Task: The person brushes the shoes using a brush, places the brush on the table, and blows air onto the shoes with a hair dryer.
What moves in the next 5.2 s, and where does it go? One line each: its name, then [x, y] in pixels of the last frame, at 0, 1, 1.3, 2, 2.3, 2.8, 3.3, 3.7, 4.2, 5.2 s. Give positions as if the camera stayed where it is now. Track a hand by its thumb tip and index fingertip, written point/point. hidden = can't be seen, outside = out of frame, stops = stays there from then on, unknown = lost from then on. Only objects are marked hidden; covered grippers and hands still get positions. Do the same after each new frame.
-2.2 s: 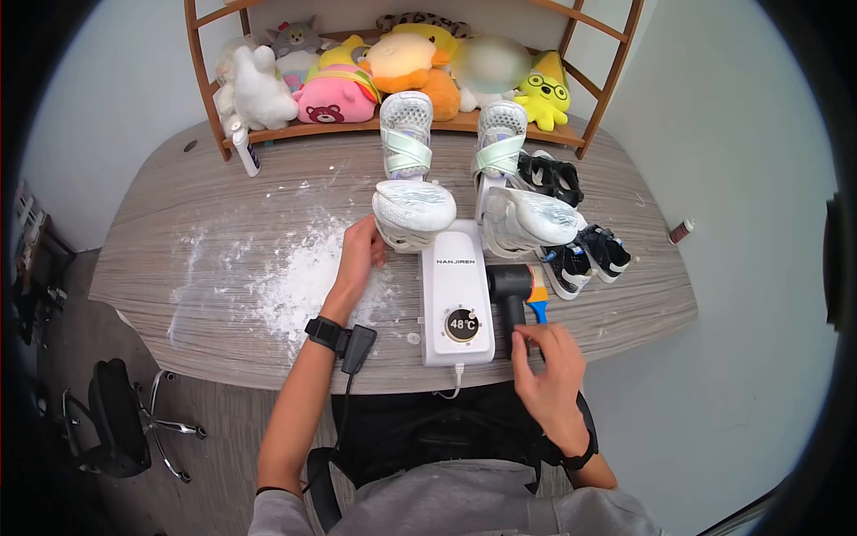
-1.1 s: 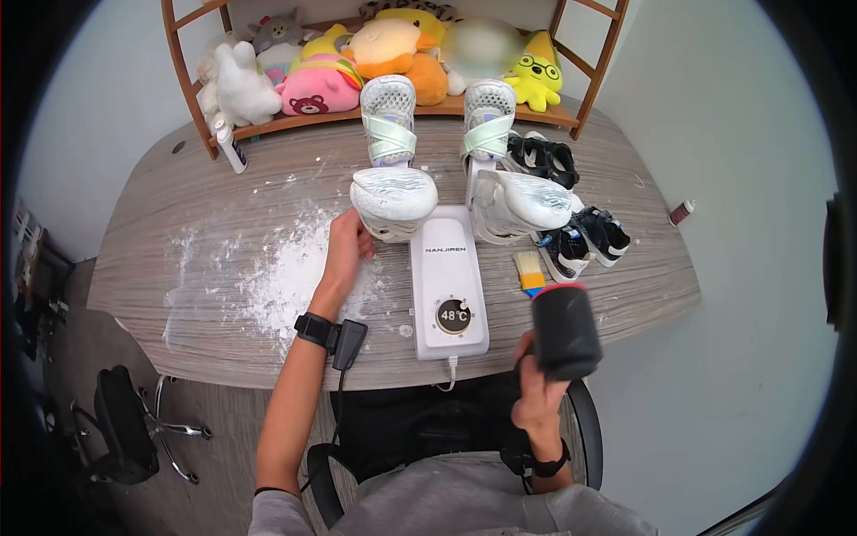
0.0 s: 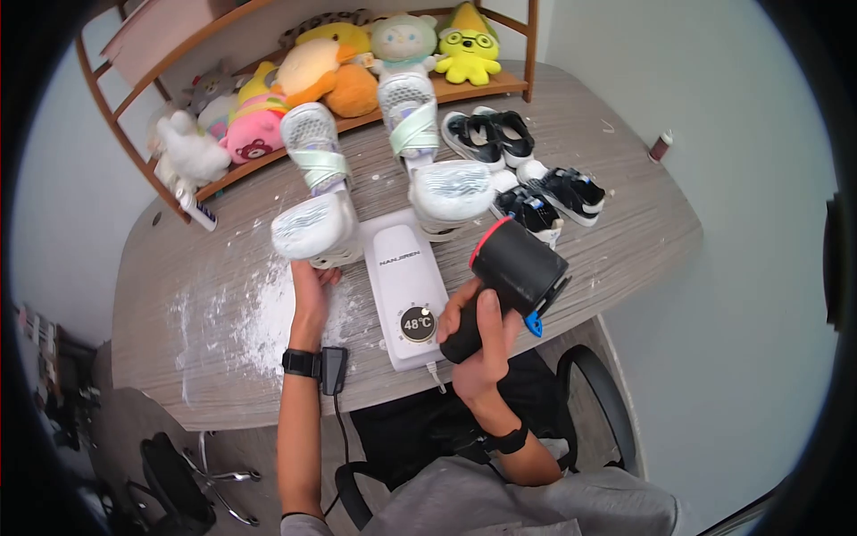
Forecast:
black hair dryer with red ring: [512, 276] [508, 204] [518, 218] [405, 281] [408, 280] [395, 275] [402, 270] [378, 295] [364, 314] [249, 277]
left hand: [307, 240]/[327, 247] [298, 249]/[317, 248] [305, 244]/[321, 252] [309, 239]/[326, 255] [309, 238]/[326, 258] [311, 242]/[328, 246] [315, 243]/[332, 249] [312, 241]/[331, 245] [311, 242]/[337, 240] [289, 280]/[305, 281]
right hand: [486, 293]/[466, 282] [518, 200]/[496, 224] [526, 220]/[499, 242] [405, 327]/[416, 292] [413, 319]/[423, 285] [412, 307]/[361, 311] [415, 296]/[369, 299] [389, 323]/[350, 326] [347, 370]/[328, 342] [241, 323]/[258, 298]

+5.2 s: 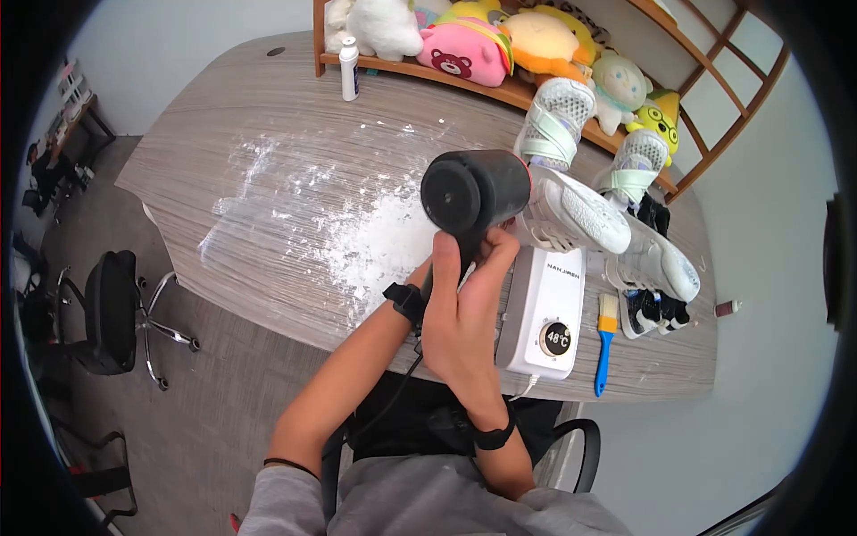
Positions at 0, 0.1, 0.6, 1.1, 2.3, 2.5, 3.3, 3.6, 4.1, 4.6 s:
black hair dryer with red ring: [473, 198] [468, 183] [446, 259] [732, 175] [692, 182] [702, 196] [714, 210] [670, 133] [598, 146] [531, 113]
left hand: [468, 221]/[480, 233] [468, 219]/[477, 233] [498, 199]/[496, 220] stops
right hand: [444, 243]/[465, 226] [443, 226]/[466, 217] [442, 314]/[469, 294] [754, 203]/[724, 207] [712, 205]/[682, 205] [710, 218]/[683, 210] [719, 228]/[693, 219] [699, 152]/[667, 174] [628, 142]/[620, 179] [557, 108]/[568, 140]

